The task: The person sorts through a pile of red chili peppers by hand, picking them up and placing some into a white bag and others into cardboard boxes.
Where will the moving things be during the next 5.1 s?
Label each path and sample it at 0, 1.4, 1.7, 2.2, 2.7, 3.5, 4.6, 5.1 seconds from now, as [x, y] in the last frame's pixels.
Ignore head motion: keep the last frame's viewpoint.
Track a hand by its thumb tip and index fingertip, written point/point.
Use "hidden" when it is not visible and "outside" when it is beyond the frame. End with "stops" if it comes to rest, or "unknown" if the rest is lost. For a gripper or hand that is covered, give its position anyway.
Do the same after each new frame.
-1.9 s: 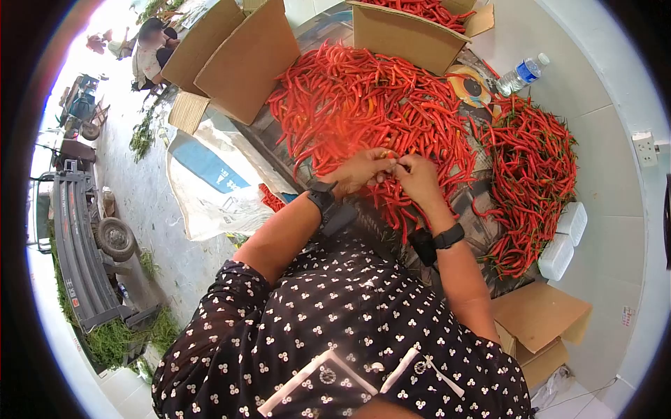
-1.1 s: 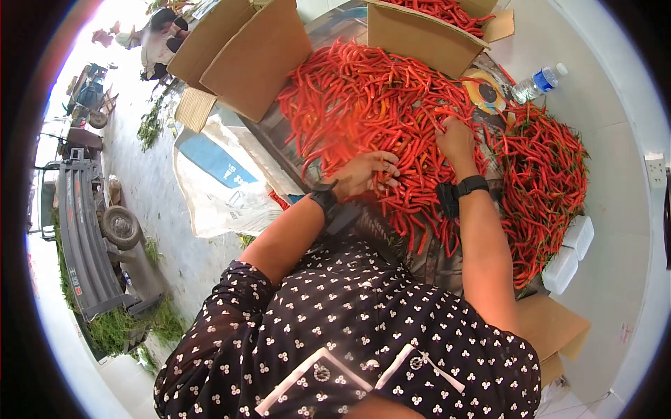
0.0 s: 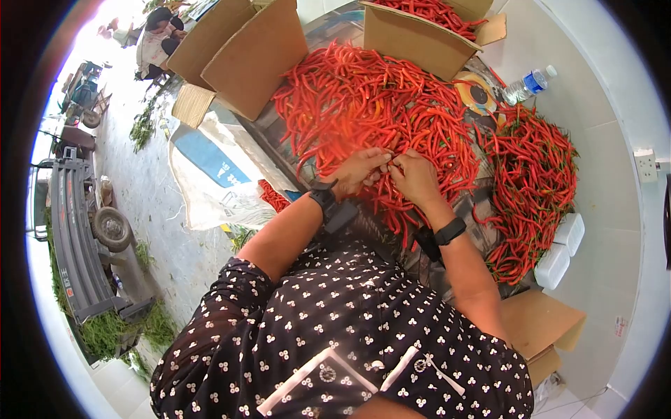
small bunch of red and orange chilies: [376, 171] [380, 170] [371, 170] [361, 169] hidden hidden hidden hidden
small bunch of red chilies: hidden hidden hidden hidden hidden hidden [356, 167] [374, 178]
left hand: [386, 156]/[392, 157] [382, 153]/[391, 161] [376, 154]/[382, 163] [362, 142]/[371, 145] [170, 11]/[163, 3] [370, 164]/[376, 158] [364, 153]/[371, 159] [371, 181]/[375, 176]
right hand: [393, 166]/[395, 167] [396, 159]/[397, 172] [391, 160]/[388, 168] [398, 171]/[394, 174] [404, 177]/[402, 177] [405, 175]/[409, 175] [412, 188]/[407, 189] [395, 201]/[397, 190]

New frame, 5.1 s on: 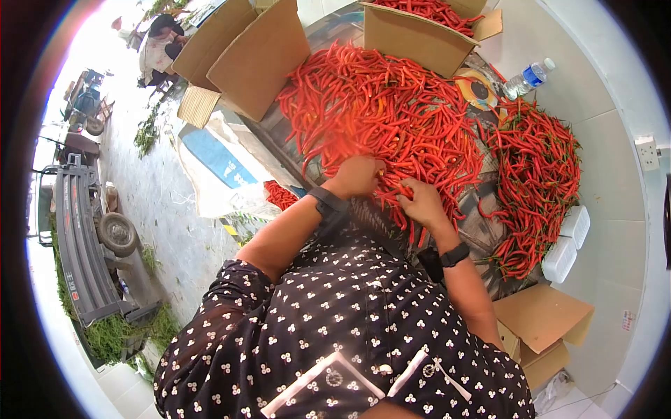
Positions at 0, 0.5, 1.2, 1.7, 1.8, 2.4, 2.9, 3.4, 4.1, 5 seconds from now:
small bunch of red chilies: [380, 174] [376, 174] [383, 180] [391, 179] [392, 179] [401, 179] [408, 166] [395, 156] [224, 165] hidden
few red chilies: hidden hidden hidden [432, 183] [432, 189] [428, 185] [423, 175] [403, 169] hidden hidden
left hand: [376, 177]/[380, 173] [371, 183]/[375, 175] [377, 184]/[377, 179] [391, 186]/[387, 177] [394, 187]/[389, 179] [390, 187]/[391, 179] [412, 179]/[406, 175] [401, 168]/[395, 152] [230, 173]/[226, 162] [322, 145]/[312, 143]
right hand: [400, 196]/[403, 185] [402, 169]/[404, 157] [395, 185]/[402, 179] [425, 190]/[429, 189] [430, 186]/[426, 184] [438, 173]/[426, 170] [435, 162]/[420, 158] [403, 152]/[397, 149] [228, 166]/[227, 163] [370, 161]/[360, 146]

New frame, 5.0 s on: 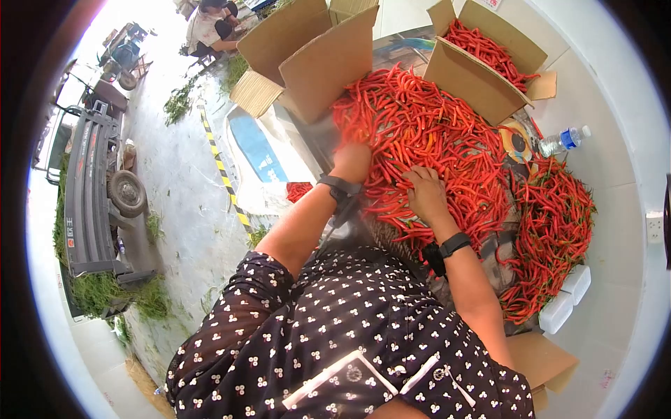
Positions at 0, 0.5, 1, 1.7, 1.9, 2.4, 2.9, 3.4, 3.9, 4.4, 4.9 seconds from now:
handful of red-orange chilies: hidden hidden hidden hidden hidden hidden hidden [408, 185] [396, 192] [405, 198] [393, 199]
left hand: [369, 164]/[359, 160] [367, 86]/[361, 77] [398, 142]/[405, 139] [403, 155]/[403, 151] [401, 156]/[402, 153] [397, 156]/[398, 153] [409, 154]/[414, 159] [415, 169]/[418, 170] [411, 167]/[412, 169] [421, 182]/[417, 191] [408, 177]/[407, 189]
right hand: [413, 192]/[407, 175] [417, 193]/[413, 179] [434, 204]/[432, 199] [441, 210]/[440, 206] [444, 214]/[442, 209] [426, 204]/[433, 200] [435, 204]/[435, 202] [418, 210]/[421, 205] [417, 193]/[419, 192] [454, 203]/[456, 190] [479, 198]/[483, 188]

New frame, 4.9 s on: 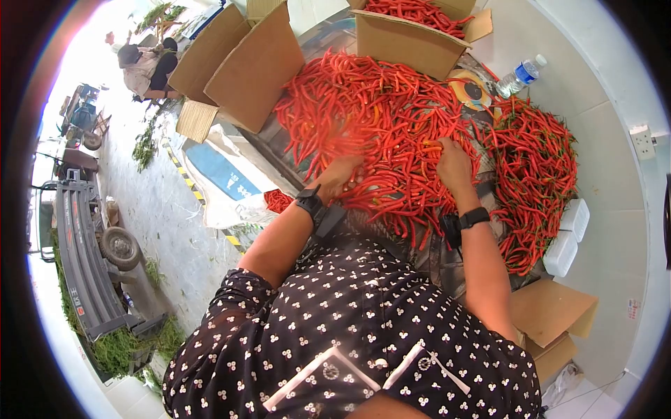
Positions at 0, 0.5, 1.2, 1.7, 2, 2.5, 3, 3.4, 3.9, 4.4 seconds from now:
handful of red-orange chilies: [351, 180] hidden hidden hidden hidden [363, 164] [356, 169] hidden hidden hidden
handful of orange and red chilies: [432, 144] [446, 161] [444, 179] [420, 166] [457, 181] [414, 198] [434, 182] [446, 206] [462, 225] [446, 223]
left hand: [361, 154]/[363, 167] [387, 144]/[381, 140] [385, 147]/[382, 138] [389, 153]/[381, 146] [378, 139]/[373, 144] [379, 149]/[385, 147] [376, 151]/[371, 160] [376, 199]/[381, 194] [388, 200]/[387, 197] [377, 193]/[379, 185]
right hand: [441, 156]/[443, 145] [445, 166]/[449, 168] [441, 176]/[444, 179] [418, 172]/[425, 165] [465, 173]/[455, 177] [416, 200]/[419, 196] [426, 183]/[427, 185] [441, 200]/[441, 201] [451, 227]/[452, 229] [435, 225]/[435, 227]

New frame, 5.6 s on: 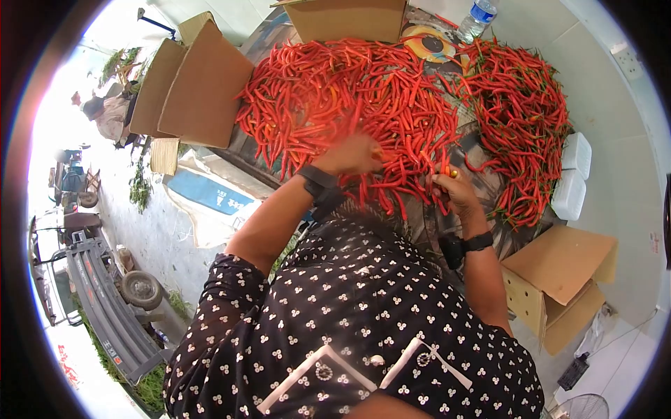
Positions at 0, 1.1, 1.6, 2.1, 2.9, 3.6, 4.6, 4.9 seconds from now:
handful of red-orange chilies: [377, 155] hidden hidden [384, 149] [202, 158] hidden hidden hidden
handful of orange and red chilies: [446, 171] [440, 175] [422, 143] [418, 148] [420, 142] [353, 119] hidden hidden
left hand: [375, 162]/[374, 159] [381, 162]/[382, 156] [380, 157]/[378, 147] [377, 161]/[377, 149] [222, 163]/[221, 170] [205, 204]/[200, 201] [232, 187]/[233, 179] [309, 183]/[308, 178]
right hand: [433, 176]/[433, 173] [430, 179]/[433, 175] [423, 149]/[426, 149] [415, 158]/[425, 155] [417, 149]/[428, 147] [341, 123]/[347, 120] [305, 143]/[304, 144] [410, 197]/[409, 197]

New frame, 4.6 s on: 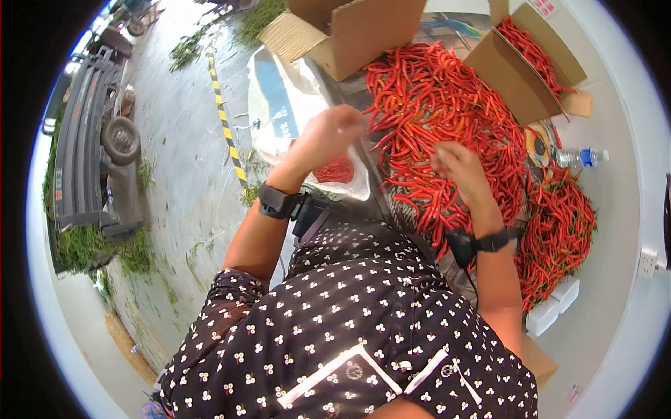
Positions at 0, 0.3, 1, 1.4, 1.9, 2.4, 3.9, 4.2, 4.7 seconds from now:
left hand: [359, 130]/[360, 122] [418, 183]/[415, 177] [447, 213]/[451, 212] [452, 188]/[460, 184] [410, 192]/[413, 184] [464, 227]/[470, 224] [488, 203]/[491, 200] [474, 214]/[479, 209] [506, 189]/[501, 191]
right hand: [441, 152]/[434, 149] [462, 246]/[458, 245] [463, 240]/[465, 234] [458, 232]/[464, 227] [482, 261]/[485, 255] [476, 241]/[476, 238] [504, 201]/[509, 191] [498, 205]/[506, 196] [517, 202]/[516, 201]

